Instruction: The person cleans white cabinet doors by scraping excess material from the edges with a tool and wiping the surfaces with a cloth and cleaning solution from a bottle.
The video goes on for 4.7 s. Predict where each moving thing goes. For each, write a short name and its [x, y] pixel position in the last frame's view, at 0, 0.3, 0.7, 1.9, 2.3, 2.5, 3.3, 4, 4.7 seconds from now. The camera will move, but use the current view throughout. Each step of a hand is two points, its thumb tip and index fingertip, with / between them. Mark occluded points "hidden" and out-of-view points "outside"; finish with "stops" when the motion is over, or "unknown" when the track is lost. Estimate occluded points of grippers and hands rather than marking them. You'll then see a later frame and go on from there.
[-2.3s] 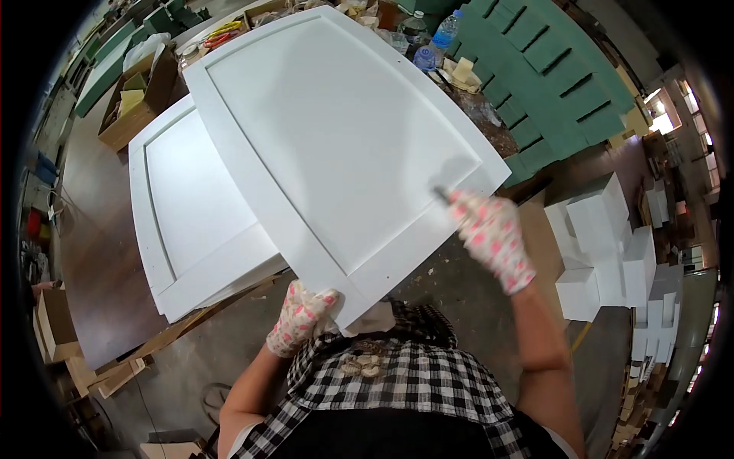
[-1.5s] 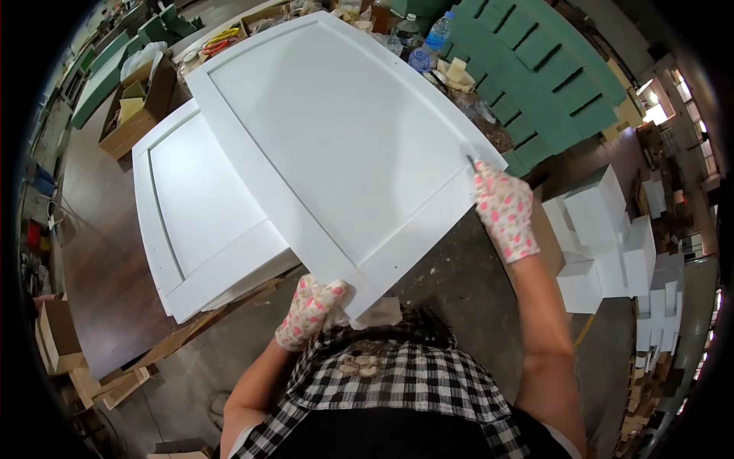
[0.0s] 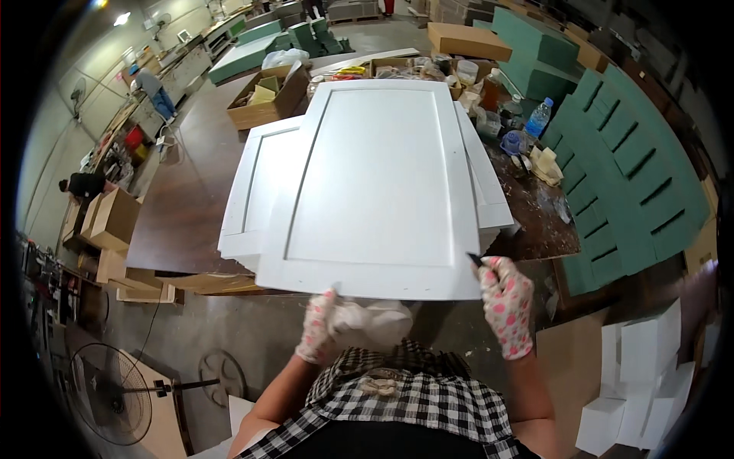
white cabinet door: [374, 174] [347, 188] [268, 131] [362, 185] [379, 173] stops
small metal scraper blade: [476, 260] [417, 295] [392, 299] [532, 178] [532, 205] [522, 193] [480, 133] [478, 137] [472, 168]
stained white cloth: [373, 322] [312, 320] [180, 282] hidden [219, 189] [215, 157] [368, 184] stops
left hand: [331, 289]/[347, 294] [276, 282]/[279, 271] [170, 242]/[157, 225] [213, 227]/[225, 200] [215, 164]/[229, 142] [222, 122]/[230, 110] [457, 245]/[467, 231] [455, 246]/[466, 234] [454, 243]/[464, 228]
right hand: [483, 267]/[483, 264] [429, 300]/[426, 291] [407, 290]/[398, 282] [539, 187]/[534, 185] [536, 210]/[532, 212] [526, 199]/[526, 196] [488, 139]/[490, 138] [485, 142]/[484, 140] [487, 168]/[477, 163]

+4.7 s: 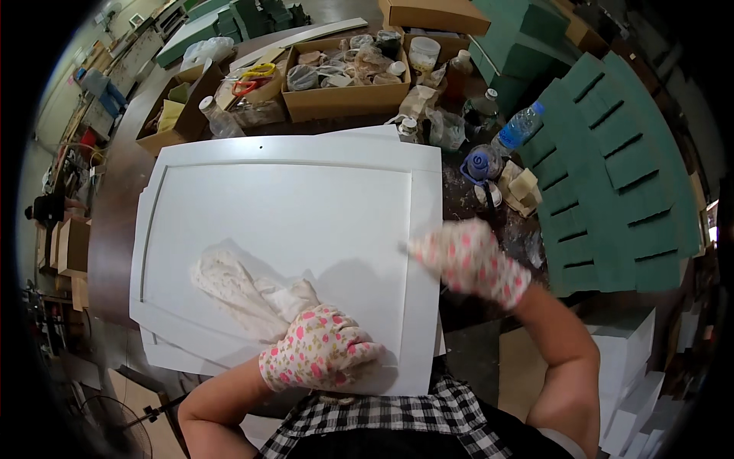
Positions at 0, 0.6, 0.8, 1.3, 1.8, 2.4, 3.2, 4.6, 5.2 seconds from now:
small metal scraper blade: [406, 248] [429, 212] [409, 224] [395, 328] [409, 343] [424, 297] [412, 262] [407, 346] [403, 336]
stained white cloth: [252, 294] [251, 291] [248, 295] [235, 313] [233, 309] [234, 303] [227, 319] stops
left hand: [365, 369]/[379, 351] [370, 360]/[378, 349] [366, 344]/[372, 336] [348, 317]/[347, 312] [357, 306]/[350, 306] [363, 300]/[352, 300] [317, 330]/[317, 327] [321, 328]/[315, 330] [322, 332]/[316, 334]
right hand: [429, 247]/[415, 240] [434, 226]/[423, 221] [426, 233]/[420, 227] [418, 321]/[401, 314] [431, 336]/[412, 328] [441, 307]/[431, 298] [426, 278]/[414, 266] [430, 348]/[408, 341] [424, 326]/[403, 321]

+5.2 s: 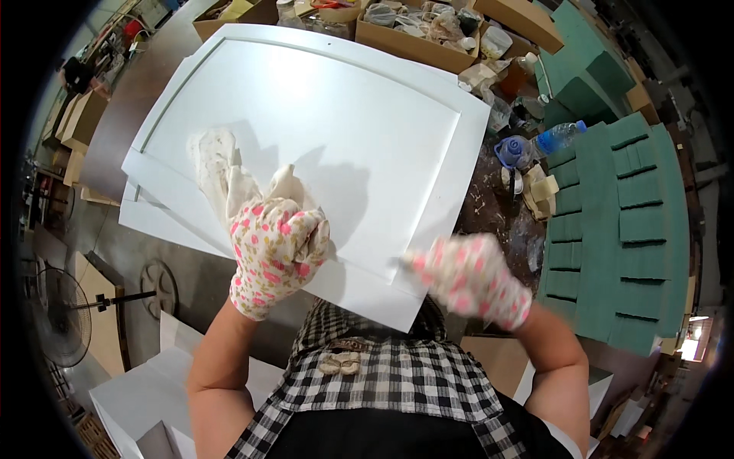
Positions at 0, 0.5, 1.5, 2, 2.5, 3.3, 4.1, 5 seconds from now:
white cabinet door: [307, 149] [312, 140] [301, 150] [302, 147] [310, 148] [309, 157] [301, 162] [284, 144]
small metal scraper blade: [401, 262] [455, 106] [430, 177] [402, 251] [467, 103] [423, 265] [405, 262] [409, 287]
stained white cloth: [229, 178] [230, 176] [222, 180] [225, 180] [225, 178] [225, 181] [222, 177] [170, 194]
left hand: [318, 231]/[313, 228] [316, 243]/[314, 228] [314, 234]/[313, 222] [314, 220]/[310, 223] [306, 219]/[306, 221] [312, 221]/[313, 214] [319, 228]/[314, 214] [252, 267]/[237, 206]
right hand: [426, 258]/[407, 244] [469, 113]/[468, 111] [441, 187]/[442, 189] [418, 255]/[415, 245] [475, 110]/[473, 106] [438, 282]/[427, 270] [424, 281]/[410, 269] [417, 304]/[421, 289]

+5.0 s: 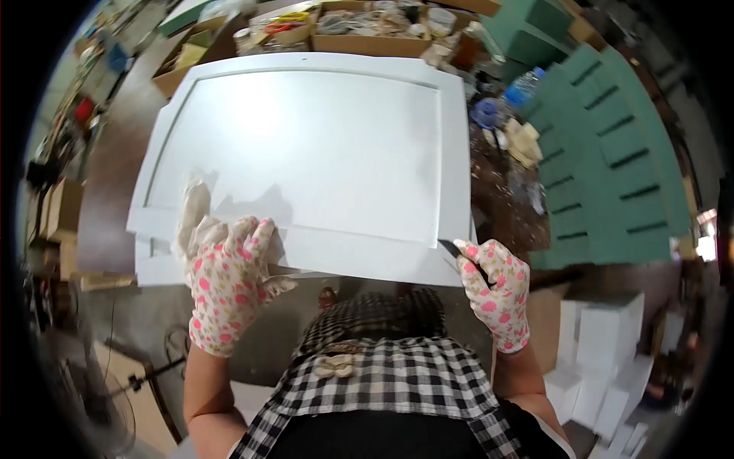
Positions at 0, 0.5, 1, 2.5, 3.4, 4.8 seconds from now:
white cabinet door: [304, 151] [314, 151] [309, 148] [283, 148] [317, 168] [294, 165]
small metal scraper blade: [451, 248] [460, 257] [424, 251] [497, 234] hidden [444, 164]
stained white cloth: [197, 229] [211, 227] [209, 224] [143, 218] [137, 277] [164, 219]
left hand: [299, 278]/[270, 223] [302, 268]/[292, 221] [299, 262]/[295, 223] [152, 210]/[142, 198] [197, 299]/[194, 286] [178, 162]/[168, 158]
right hand: [462, 260]/[462, 245] [459, 275]/[463, 261] [431, 276]/[434, 260] [499, 247]/[506, 233] [527, 200]/[535, 192] [431, 169]/[438, 163]

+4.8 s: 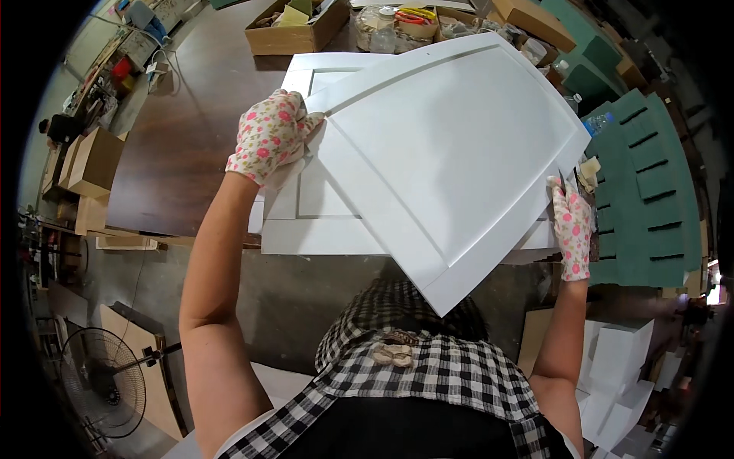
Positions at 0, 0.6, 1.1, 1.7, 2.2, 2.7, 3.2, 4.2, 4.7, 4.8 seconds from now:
white cabinet door: [442, 155] [460, 155] [499, 180] [522, 183] [515, 184] stops
small metal scraper blade: [562, 182] [561, 169] [577, 217] [587, 265] [578, 258] [568, 260] [541, 275] [596, 239] [599, 235] [584, 243]
stained white cloth: [279, 178] [280, 211] [387, 320] [436, 204] [429, 137] [433, 140] [432, 141] [445, 130] [486, 127] [479, 124]
left hand: [315, 119]/[295, 113] [317, 154]/[304, 127] [387, 326]/[435, 272] [497, 149]/[505, 131] [524, 159]/[529, 147] [523, 155]/[520, 146] [525, 154]/[519, 145] [529, 152]/[522, 144] [562, 175]/[573, 153] [555, 176]/[564, 152]
right hand: [556, 185]/[554, 181] [556, 173]/[555, 168] [575, 159]/[569, 145] [589, 274]/[588, 264] [576, 275]/[579, 259] [563, 277]/[571, 261] [544, 292]/[549, 273] [593, 256]/[600, 237] [598, 247]/[602, 231] [585, 254]/[592, 237]

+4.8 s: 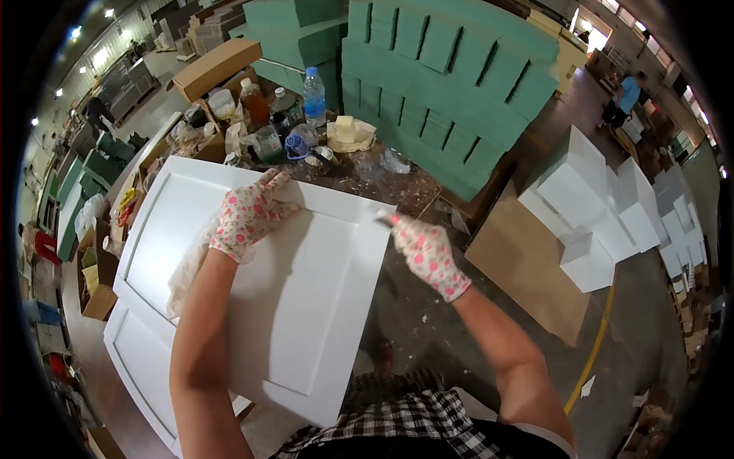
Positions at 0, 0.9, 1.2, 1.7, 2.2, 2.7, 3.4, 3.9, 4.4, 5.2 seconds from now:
small metal scraper blade: [383, 221] [368, 285] [402, 201] [393, 220] [373, 290] [350, 368] [351, 354] [343, 369] [327, 402] [328, 422]
stained white cloth: [188, 273] [189, 268] [189, 265] [192, 264] [192, 261] [194, 254] [195, 246] stops
left hand: [291, 210]/[283, 174] [290, 200]/[285, 169] [294, 199]/[286, 168] [298, 196]/[288, 166] [300, 195]/[286, 171] [305, 192]/[290, 163] [306, 188]/[295, 159] [306, 187]/[293, 160] [310, 192]/[293, 169] [309, 192]/[292, 170]
right hand: [397, 226]/[384, 206] [382, 294]/[365, 282] [407, 208]/[399, 192] [403, 234]/[396, 219] [392, 315]/[376, 289] [360, 381]/[340, 364] [361, 368]/[347, 349] [361, 377]/[336, 366] [345, 399]/[315, 397] [346, 424]/[334, 425]

